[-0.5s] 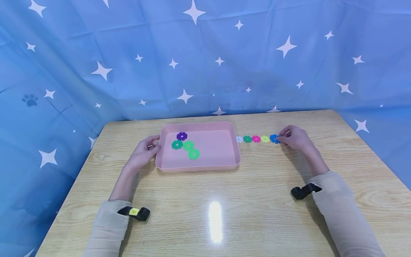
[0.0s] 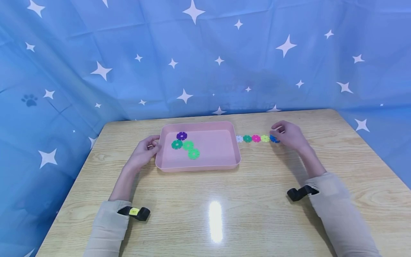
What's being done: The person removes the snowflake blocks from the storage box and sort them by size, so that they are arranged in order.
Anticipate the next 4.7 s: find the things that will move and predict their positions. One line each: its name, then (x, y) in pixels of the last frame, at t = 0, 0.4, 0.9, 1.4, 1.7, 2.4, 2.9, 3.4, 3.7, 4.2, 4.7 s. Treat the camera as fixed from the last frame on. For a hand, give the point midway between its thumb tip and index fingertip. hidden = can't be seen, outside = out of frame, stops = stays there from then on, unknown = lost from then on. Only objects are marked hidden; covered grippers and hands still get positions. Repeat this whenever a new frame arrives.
light green snowflake block: (194, 153) (194, 153) (194, 153) (194, 153) (194, 153) (194, 154) (194, 151) (202, 144) (210, 139) (227, 135) (251, 131)
right hand: (276, 130) (258, 129) (233, 131) (212, 141) (203, 147) (200, 155) (201, 150) (208, 145) (215, 140) (234, 135) (258, 131)

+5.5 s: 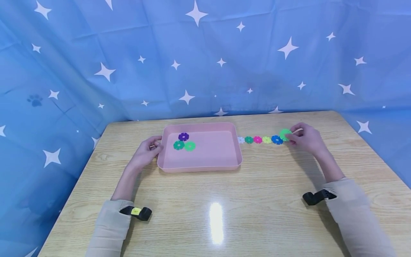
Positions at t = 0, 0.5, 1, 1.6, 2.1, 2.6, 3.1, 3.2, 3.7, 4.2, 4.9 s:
right hand: (293, 134) (299, 137) (299, 139) (293, 132) (272, 128) (245, 129) (218, 136) (214, 138) (199, 142) (194, 146) (197, 142)

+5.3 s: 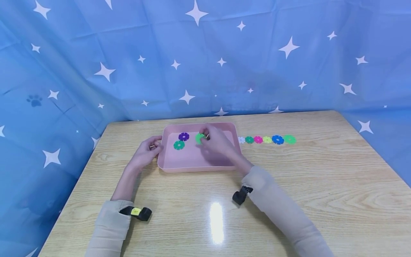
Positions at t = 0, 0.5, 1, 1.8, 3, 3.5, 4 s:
light green snowflake block: (201, 138) (217, 133) (234, 127) (275, 125) (303, 138) stops
right hand: (205, 138) (222, 131) (240, 125) (282, 122) (311, 135) (311, 135) (301, 127)

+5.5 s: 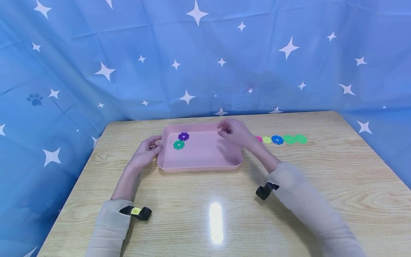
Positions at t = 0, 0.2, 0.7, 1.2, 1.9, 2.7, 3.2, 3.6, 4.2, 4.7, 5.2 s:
large dark green snowflake block: (179, 145) (179, 145) (179, 145) (179, 145) (178, 146) (190, 135) (211, 127) (228, 124) (256, 125) (287, 126) (313, 134)
right hand: (223, 130) (216, 132) (196, 141) (185, 144) (185, 145) (196, 136) (217, 127) (234, 123) (262, 123) (293, 123) (320, 130)

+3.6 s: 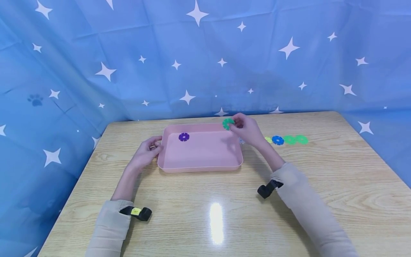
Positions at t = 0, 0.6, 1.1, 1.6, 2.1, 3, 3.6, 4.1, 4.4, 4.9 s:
large dark green snowflake block: (229, 124) (257, 125) (287, 126) (313, 134) (314, 137) stops
right hand: (235, 124) (263, 123) (294, 123) (321, 130) (324, 137) (310, 129) (273, 128) (244, 132) (227, 137) (204, 142)

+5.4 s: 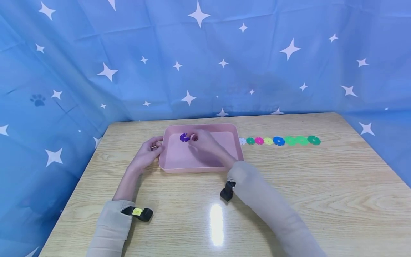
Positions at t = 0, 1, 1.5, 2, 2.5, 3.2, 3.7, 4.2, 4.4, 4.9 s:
purple snowflake block: (185, 138) (187, 142) (194, 135) (214, 129) (246, 130) (296, 130) (323, 133) (328, 138) (327, 138) hidden
right hand: (192, 140) (191, 142) (200, 133) (220, 126) (252, 127) (303, 127) (331, 132) (339, 137) (338, 138) unknown

